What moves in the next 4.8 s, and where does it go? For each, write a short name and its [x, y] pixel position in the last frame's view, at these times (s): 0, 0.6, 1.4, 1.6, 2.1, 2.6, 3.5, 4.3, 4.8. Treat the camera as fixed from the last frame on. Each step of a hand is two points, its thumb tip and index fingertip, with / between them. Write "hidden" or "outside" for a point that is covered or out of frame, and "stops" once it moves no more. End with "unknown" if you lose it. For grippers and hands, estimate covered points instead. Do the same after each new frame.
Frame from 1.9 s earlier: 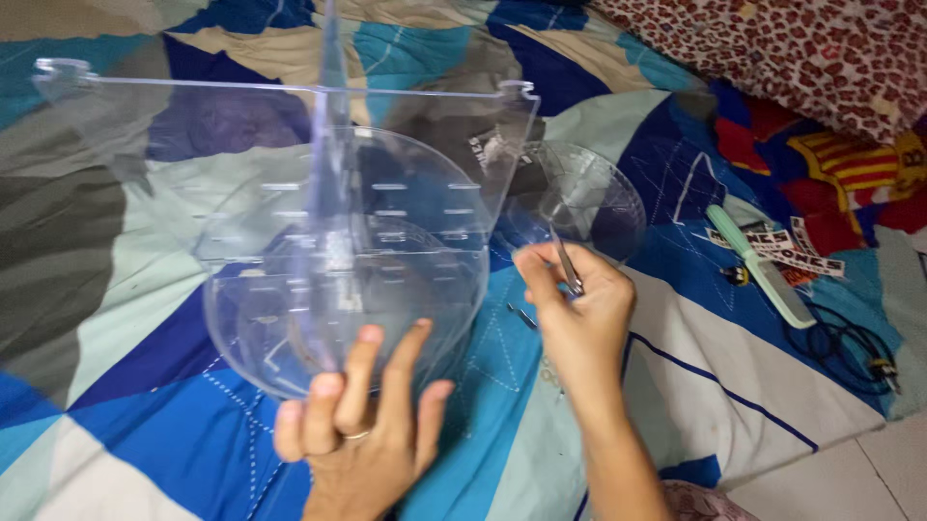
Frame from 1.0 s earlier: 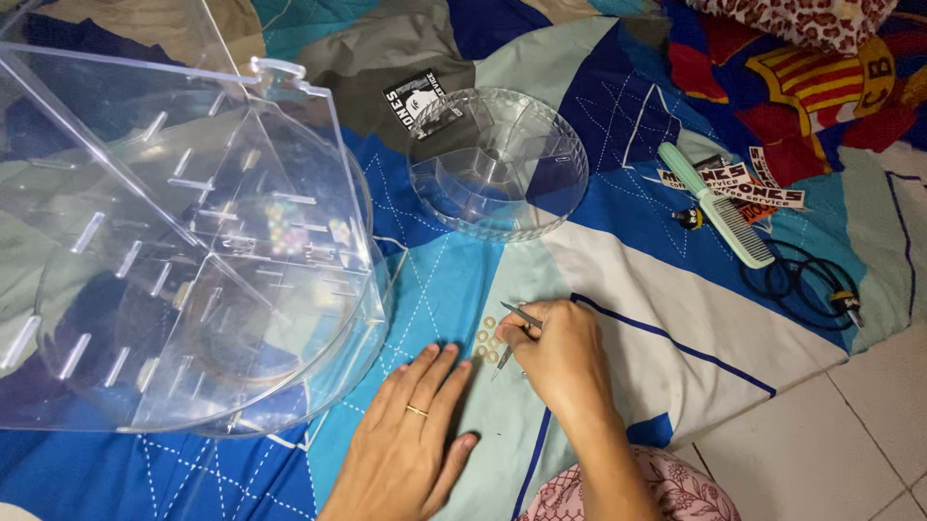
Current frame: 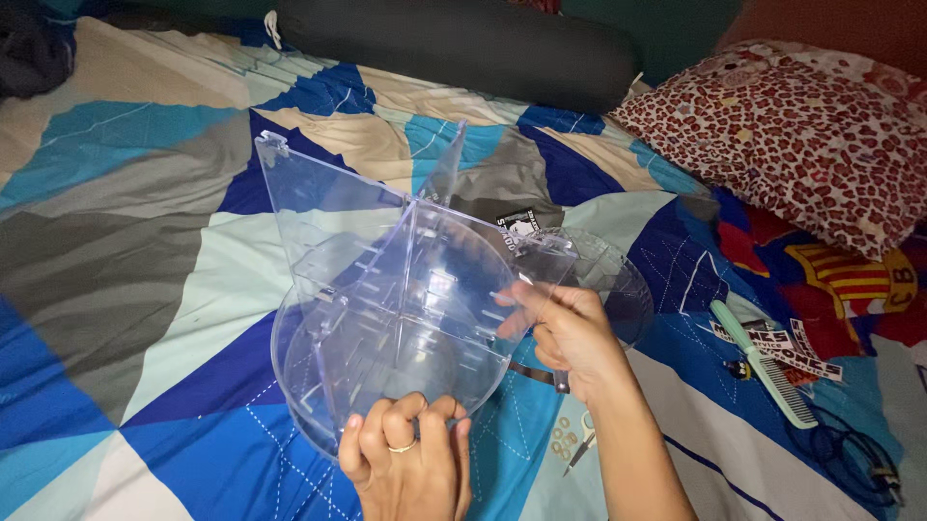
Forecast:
clear plastic rotating organizer: [394, 297] [387, 301] [320, 320] [320, 320] [320, 320] [320, 320] [320, 320] [375, 305] [392, 308]
metal nail clipper: [558, 373] [536, 423] [573, 475] [667, 472] [687, 478] [704, 483] [678, 459] [554, 436] [551, 469]
clear quarter-circle plastic shelf: [471, 311] [478, 320] [530, 342] [619, 388] [666, 432] [659, 432] [629, 415] stops
left hand: [463, 419]/[450, 409] [391, 411]/[380, 404] [519, 497]/[513, 482] [585, 448]/[566, 390] [623, 449]/[611, 396] [612, 456]/[609, 414] [543, 491]/[538, 442] [405, 420]/[371, 395] [370, 407]/[336, 371]
right hand: [521, 289]/[503, 303] [513, 338]/[497, 345] [573, 385]/[556, 388] [652, 409]/[629, 401] [702, 462]/[696, 461] [687, 473]/[694, 474] [661, 448]/[669, 450] [516, 395]/[500, 377] [519, 409]/[502, 385]

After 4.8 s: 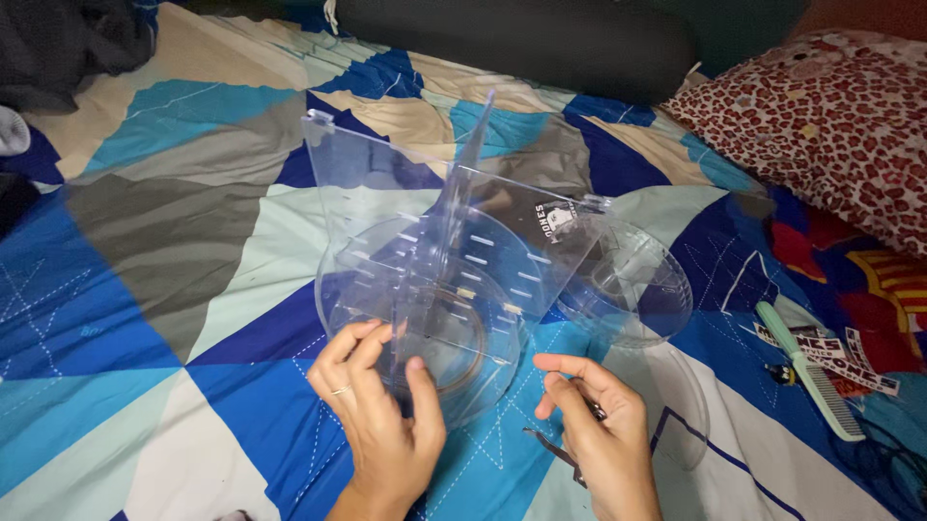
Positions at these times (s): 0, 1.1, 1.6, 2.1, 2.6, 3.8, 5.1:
clear plastic rotating organizer: [435, 282] [459, 277] [446, 266] [460, 271] [457, 260] stops
metal nail clipper: [582, 441] [567, 466] [564, 479] [569, 488] [513, 452] [502, 426] [527, 354]
left hand: [416, 365]/[388, 327] [404, 367]/[357, 322] [490, 422]/[466, 351] [510, 405]/[456, 335] [467, 402]/[472, 340] [420, 338]/[402, 285] [421, 343]/[426, 287]
right hand: [555, 382]/[539, 360] [574, 394]/[548, 364] [572, 389]/[563, 350] [575, 399]/[552, 409] [509, 355]/[498, 354] [488, 320]/[471, 330] [501, 333]/[502, 331]

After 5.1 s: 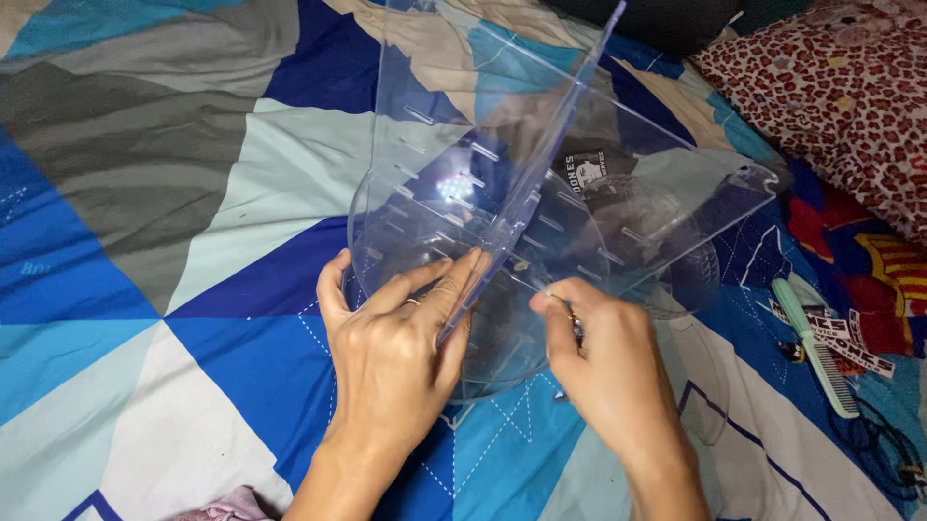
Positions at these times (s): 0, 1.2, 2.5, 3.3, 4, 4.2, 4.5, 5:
clear plastic rotating organizer: [500, 217] [494, 251] [494, 251] [491, 221] [492, 232] [509, 230] [493, 233] [495, 228]
metal nail clipper: [574, 330] [620, 342] [635, 432] [579, 428] [572, 424] [524, 404] [582, 430] [581, 420]
small yellowish rubber ring: [520, 266] [577, 307] [625, 419] hidden hidden hidden hidden hidden
left hand: [462, 314]/[478, 252] [551, 424]/[531, 456] [584, 487]/[591, 430] [509, 346]/[411, 234] [450, 315]/[449, 278] [458, 322]/[461, 275] [456, 313]/[457, 277] [456, 312]/[452, 285]
right hand: [547, 306]/[544, 303] [585, 313]/[572, 308] [612, 421]/[617, 426] [579, 325]/[548, 331] [571, 309]/[541, 314] [544, 313]/[519, 319] [589, 351]/[556, 341] [588, 337]/[554, 330]

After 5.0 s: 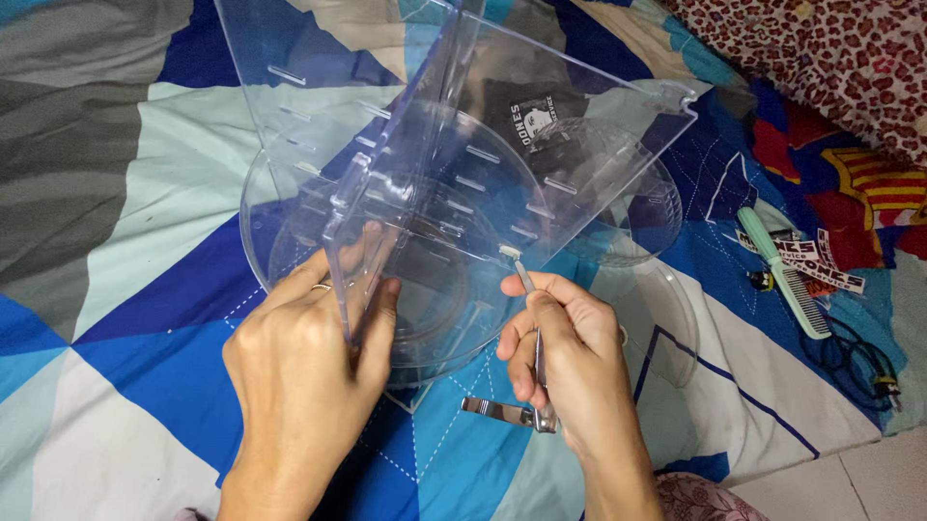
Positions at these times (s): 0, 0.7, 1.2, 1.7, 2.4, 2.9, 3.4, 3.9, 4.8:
clear plastic rotating organizer: [413, 188] [411, 184] [412, 187] [417, 184] [398, 197] [365, 228] [365, 228] [386, 201] [400, 209]
metal nail clipper: [540, 376] [532, 323] [556, 377] [554, 296] [630, 303] [606, 357] [609, 363] [615, 386] [529, 386]
clear quarter-circle plastic shelf: [442, 304] [442, 304] [442, 304] [442, 304] hidden hidden hidden hidden [481, 283]
small yellowish rubber ring: [510, 252] [502, 238] [514, 256] [517, 258] [587, 284] [589, 351] [596, 349] hidden hidden
left hand: [386, 286]/[378, 258] [392, 287]/[381, 250] [388, 283]/[377, 248] [401, 301]/[298, 233] [488, 369]/[510, 322] [550, 451]/[553, 384] [542, 441]/[530, 375] [408, 341]/[435, 314] [360, 319]/[363, 310]
right hand: [538, 291]/[505, 289] [531, 258]/[508, 270] [544, 286]/[520, 290] [518, 267]/[523, 240] [586, 291]/[584, 282] [580, 355]/[579, 351] [580, 351]/[582, 345] [605, 299]/[576, 316] [516, 289]/[490, 306]

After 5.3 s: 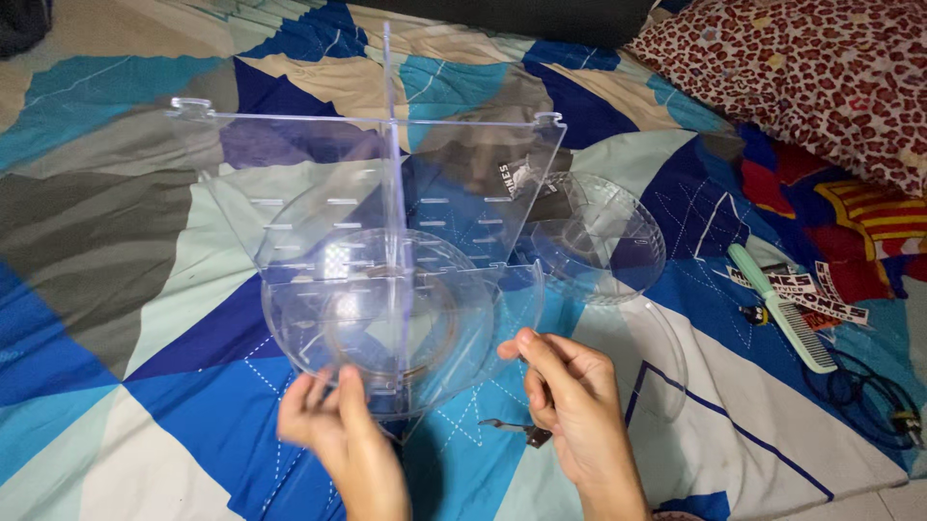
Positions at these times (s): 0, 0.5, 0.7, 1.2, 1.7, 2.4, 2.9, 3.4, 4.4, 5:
clear plastic rotating organizer: [388, 260] [378, 284] [378, 284] [378, 284] [378, 284] [378, 284] [378, 284] [425, 239] [418, 251] [403, 249]
metal nail clipper: [536, 426] [693, 472] [723, 471] hidden hidden [712, 365] [501, 403] [491, 379] [561, 415] [514, 403]
clear quarter-circle plastic shelf: [485, 326] [661, 364] [665, 370] [653, 376] [642, 370] [644, 356] stops
left hand: [345, 378]/[309, 376] [592, 451]/[582, 406] [626, 418]/[610, 368] [608, 397]/[595, 369] [587, 390]/[581, 361] [596, 388]/[594, 351] [394, 382]/[386, 385] [260, 289]/[266, 263] [351, 329]/[360, 302] [446, 361]/[447, 314]
right hand: [529, 339]/[506, 355] [679, 387]/[654, 399] [701, 387]/[687, 409] [681, 374]/[697, 376] [668, 373]/[682, 377] [695, 356]/[703, 350] [435, 400]/[452, 368] [444, 347]/[453, 334] [569, 344]/[557, 324] [520, 372]/[502, 351]

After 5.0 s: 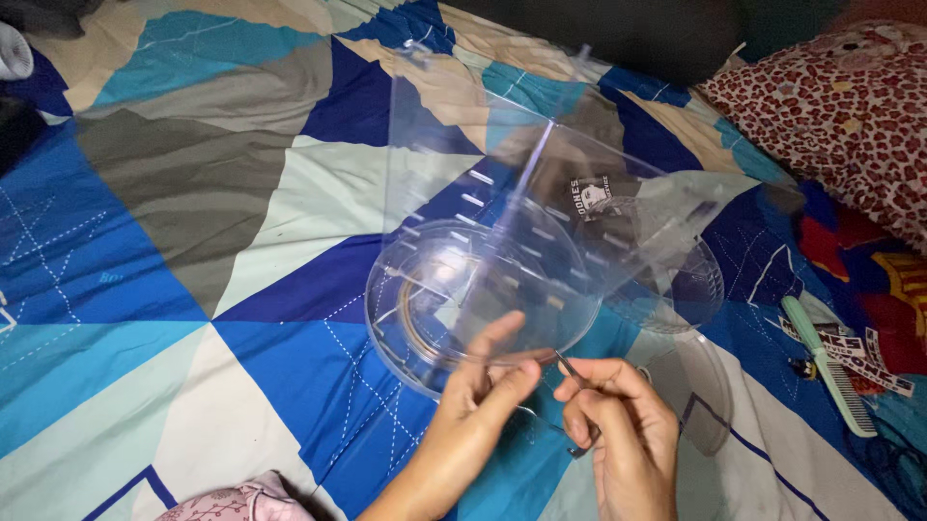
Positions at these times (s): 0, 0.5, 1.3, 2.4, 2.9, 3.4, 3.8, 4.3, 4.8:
metal nail clipper: [579, 420] [623, 438] [523, 413] [511, 401] [527, 385] [530, 374] [562, 341] [552, 307] [632, 373]
small yellowish rubber ring: hidden [500, 279] [500, 279] [521, 274] [522, 274] [521, 275] [520, 276] [523, 284] [582, 338]
left hand: [530, 368]/[523, 322] [519, 375]/[524, 386] [451, 305]/[381, 243] [456, 339]/[469, 271] [454, 354]/[477, 269] [458, 357]/[476, 267] [459, 340]/[470, 266] [458, 340]/[465, 270] [563, 456]/[577, 434]
right hand: [589, 391]/[572, 367] [657, 394]/[648, 376] [532, 363]/[502, 357] [530, 307]/[507, 292] [528, 299]/[511, 285] [529, 294]/[509, 286] [522, 321]/[538, 326] [521, 285]/[529, 291] [590, 345]/[588, 341]

